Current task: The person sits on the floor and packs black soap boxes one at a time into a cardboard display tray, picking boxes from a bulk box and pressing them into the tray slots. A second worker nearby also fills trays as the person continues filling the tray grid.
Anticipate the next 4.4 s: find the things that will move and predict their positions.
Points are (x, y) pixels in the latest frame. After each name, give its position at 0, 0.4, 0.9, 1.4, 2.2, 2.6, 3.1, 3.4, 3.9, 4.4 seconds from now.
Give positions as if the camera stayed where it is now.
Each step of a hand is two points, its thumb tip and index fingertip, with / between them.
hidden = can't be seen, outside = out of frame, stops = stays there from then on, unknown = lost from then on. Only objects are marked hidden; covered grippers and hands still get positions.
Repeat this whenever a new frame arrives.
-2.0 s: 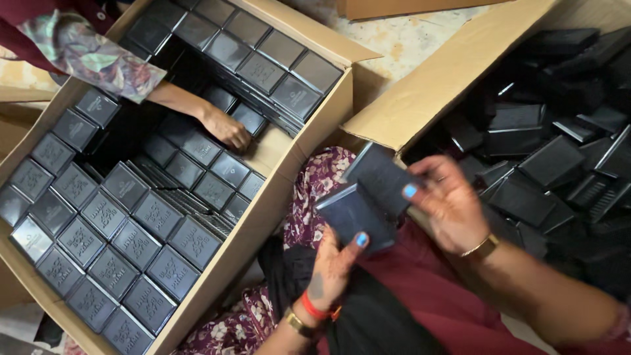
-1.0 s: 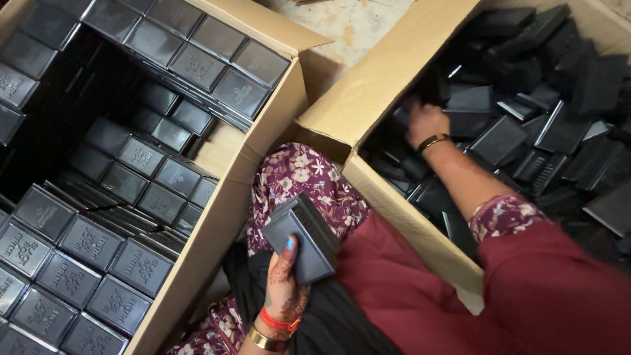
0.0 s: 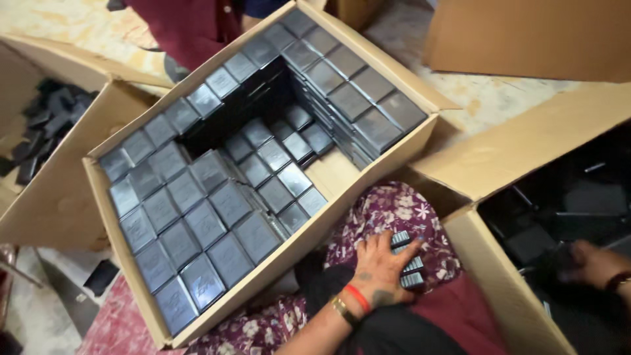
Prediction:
stack of black soap boxes: (406, 260) (407, 256) (388, 249) (234, 236) (198, 123) (207, 118) (208, 118) (214, 111) (234, 110) (233, 115)
left hand: (412, 299)/(420, 240) (414, 322)/(381, 238) (401, 281)/(359, 215) (247, 254)/(220, 191) (259, 240)/(234, 207) (259, 243)/(231, 213) (263, 242)/(236, 213) (266, 238)/(239, 209) stops
right hand: (570, 246)/(566, 231) (440, 212)/(436, 185) (427, 230)/(401, 203) (276, 241)/(262, 161) (207, 98)/(198, 98) (214, 95)/(214, 108) (209, 88)/(215, 104) (222, 77)/(227, 87) (242, 82)/(244, 82) (249, 92)/(244, 100)

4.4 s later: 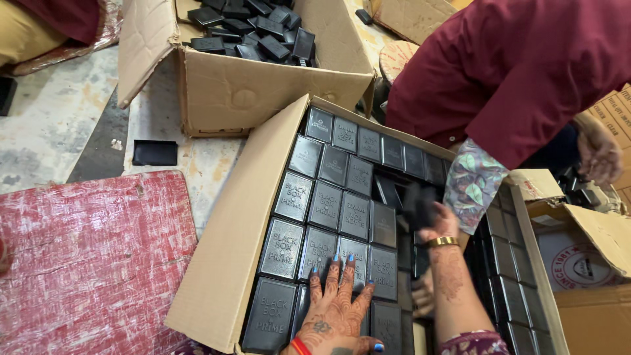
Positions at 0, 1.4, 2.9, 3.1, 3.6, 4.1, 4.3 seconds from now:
stack of black soap boxes: (409, 200) (389, 185) (390, 183) (388, 182) (391, 188) hidden hidden
left hand: (380, 347)/(369, 283) (373, 348)/(364, 286) (374, 342)/(362, 279) (374, 344)/(364, 278) (360, 341)/(355, 274) (350, 348)/(368, 288) outside
right hand: (431, 198)/(418, 196) (390, 208)/(385, 210) (382, 189)/(409, 175) (364, 201)/(385, 180) (422, 308)/(446, 259) outside outside

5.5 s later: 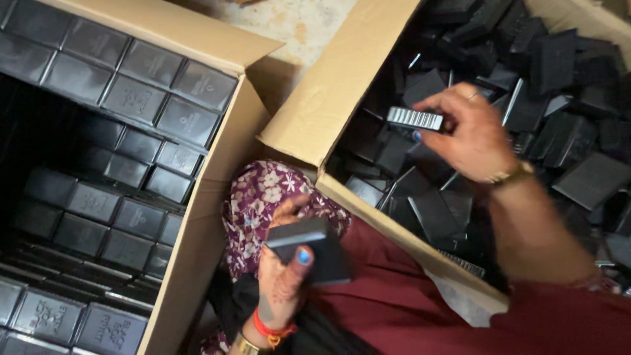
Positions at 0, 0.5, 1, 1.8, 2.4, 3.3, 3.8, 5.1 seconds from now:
stack of black soap boxes: (310, 251) (328, 268) (331, 263) (319, 244) (304, 243) (307, 249) (297, 238) hidden
left hand: (304, 252)/(302, 210) (303, 247)/(326, 236) (310, 252)/(327, 239) (335, 289)/(276, 219) (290, 243)/(294, 218) (339, 293)/(269, 242) (324, 278)/(258, 217) (181, 268)/(137, 251)
right hand: (427, 139)/(426, 114) (418, 117)/(412, 109) (425, 160)/(439, 136) (370, 240)/(319, 182) (405, 150)/(402, 144) (311, 195)/(287, 206) (319, 230)/(282, 189) (196, 263)/(158, 230)

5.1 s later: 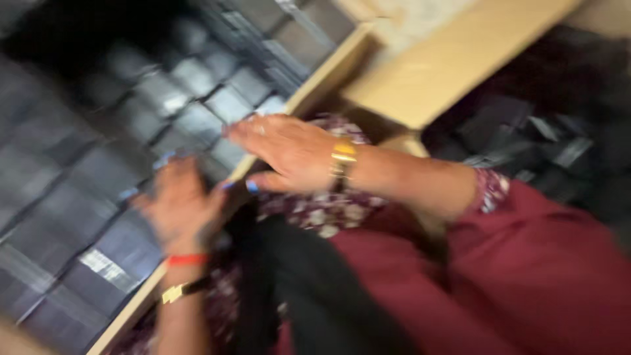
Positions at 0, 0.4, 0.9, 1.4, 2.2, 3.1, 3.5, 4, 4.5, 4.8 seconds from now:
stack of black soap boxes: hidden hidden hidden (382, 190) (383, 221) (389, 233) (413, 220) (361, 203) (303, 163) (168, 80)
left hand: (222, 187)/(187, 156) (293, 186)/(257, 136) (360, 222)/(357, 168) (377, 194)/(370, 167) (375, 222)/(369, 193) (379, 234)/(377, 197) (399, 251)/(368, 184) (359, 238)/(327, 173) (307, 211)/(248, 136) (253, 187)/(201, 163)
right hand: (260, 181)/(240, 135) (481, 166)/(499, 146) (458, 169)/(469, 143) (499, 162)/(485, 149) (462, 160)/(471, 143) (453, 147)/(492, 109) (452, 212)/(424, 129) (405, 184)/(362, 142) (328, 208)/(312, 103) (161, 79)/(158, 62)

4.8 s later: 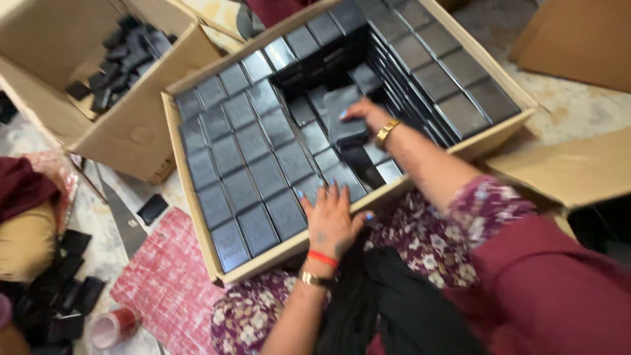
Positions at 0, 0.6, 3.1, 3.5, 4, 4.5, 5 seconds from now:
stack of black soap boxes: (346, 118) (318, 150) hidden (317, 142) stops
stack of black soap boxes: hidden hidden (460, 262) (445, 264) (343, 224) (396, 225) (467, 253)
left hand: (375, 212)/(344, 180) (375, 210)/(343, 188) (470, 254)/(467, 246) (454, 260)/(440, 232) (342, 223)/(336, 205) (388, 222)/(396, 208) (452, 254)/(459, 213)
right hand: (342, 117)/(342, 106) (313, 150)/(336, 154) outside (595, 268)/(612, 245) (561, 273)/(578, 262) (544, 270)/(529, 256) (612, 256)/(596, 220)

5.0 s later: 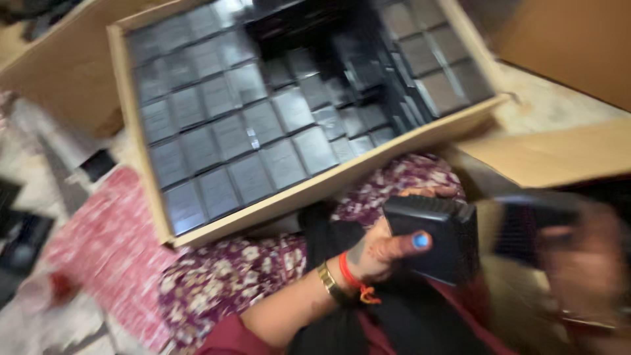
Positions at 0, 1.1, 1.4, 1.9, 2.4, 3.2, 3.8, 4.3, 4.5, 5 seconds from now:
stack of black soap boxes: (432, 237) (418, 237) (417, 235) (444, 246) (433, 253) (331, 181) (280, 43) (290, 71) (268, 73) (268, 73)
left hand: (418, 237)/(428, 197) (408, 261)/(395, 204) (412, 261)/(397, 209) (437, 267)/(444, 201) (424, 297)/(439, 247) (338, 219)/(332, 136) (306, 170)/(276, 129) (311, 178)/(284, 137) (308, 186)/(285, 145) (307, 193)/(298, 153)
right hand: (559, 248)/(549, 214) (498, 214)/(515, 224) (495, 255)/(487, 252) (584, 277)/(559, 234) (484, 231)/(444, 217) (348, 231)/(375, 141) (300, 33)/(299, 42) (301, 71)/(318, 82) (295, 73)/(321, 45) (581, 243)/(608, 236)

